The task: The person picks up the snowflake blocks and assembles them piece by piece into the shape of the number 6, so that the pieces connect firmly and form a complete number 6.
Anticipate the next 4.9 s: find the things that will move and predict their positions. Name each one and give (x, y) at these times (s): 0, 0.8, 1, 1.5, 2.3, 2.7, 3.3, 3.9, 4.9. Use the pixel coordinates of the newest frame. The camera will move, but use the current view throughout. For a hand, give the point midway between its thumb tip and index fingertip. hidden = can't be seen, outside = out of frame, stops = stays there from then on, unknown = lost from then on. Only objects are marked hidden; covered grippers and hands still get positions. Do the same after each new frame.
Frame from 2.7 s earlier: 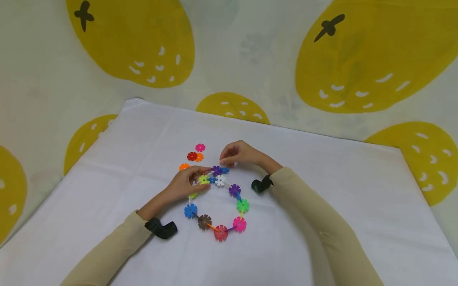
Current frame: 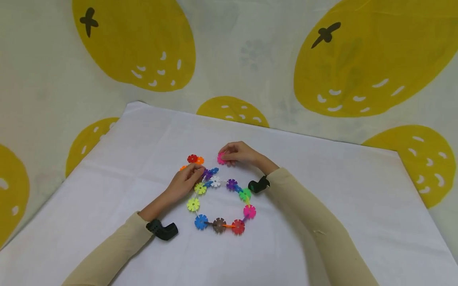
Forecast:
pink snowflake block: (222, 159) (223, 169) stops
right hand: (225, 156) (226, 166) (225, 167) (222, 168) stops

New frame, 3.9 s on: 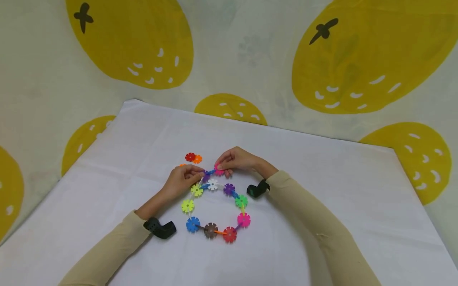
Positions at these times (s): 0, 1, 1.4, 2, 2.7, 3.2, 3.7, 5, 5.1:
orange snowflake block: (198, 159) (198, 159) (198, 159) (198, 159) (197, 159) (206, 160) (214, 159) (218, 168) (218, 168)
right hand: (222, 168) (220, 168) (219, 167) (212, 160) (203, 159) (211, 158) (220, 160) (224, 169) (224, 170)

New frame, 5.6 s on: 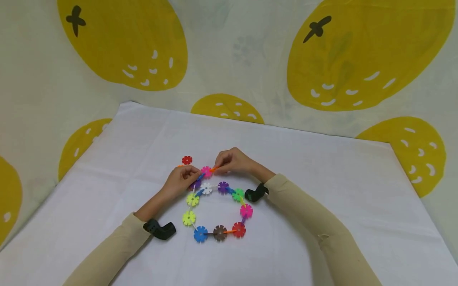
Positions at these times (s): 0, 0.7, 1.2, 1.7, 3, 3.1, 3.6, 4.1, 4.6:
orange snowflake block: hidden hidden (181, 169) (188, 165) (203, 164) (203, 164) (202, 165) (212, 166) (218, 166)
red snowflake block: (187, 160) (187, 160) (187, 160) (194, 158) (202, 155) stops
left hand: (205, 176) (200, 173) (184, 168) (194, 164) (208, 175) stops
right hand: (220, 172) (219, 172) (219, 173) (220, 172) (211, 164) (209, 163) (207, 165) (217, 164) (222, 162)

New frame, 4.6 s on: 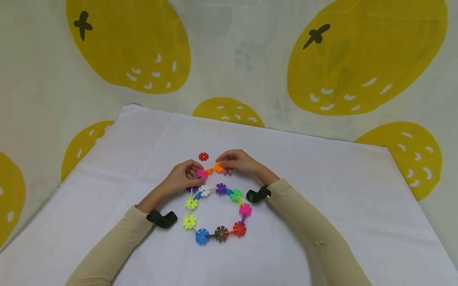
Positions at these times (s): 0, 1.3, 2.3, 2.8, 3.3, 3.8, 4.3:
orange snowflake block: (219, 167) (216, 168) (214, 167) (214, 168) (211, 171) stops
right hand: (222, 164) (221, 165) (219, 164) (218, 165) (214, 160) (206, 157) (211, 159)

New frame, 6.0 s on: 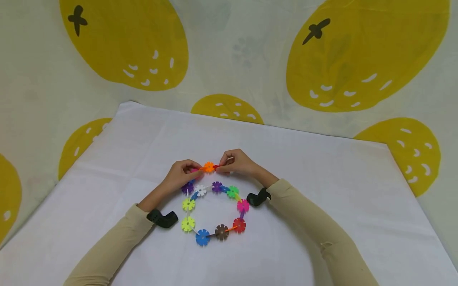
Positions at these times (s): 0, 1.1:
pink snowflake block: (194, 169) (206, 168)
orange snowflake block: (202, 169) (213, 166)
orange snowflake block: (209, 168) (220, 164)
red snowflake block: (216, 167) (227, 163)
right hand: (223, 170) (233, 167)

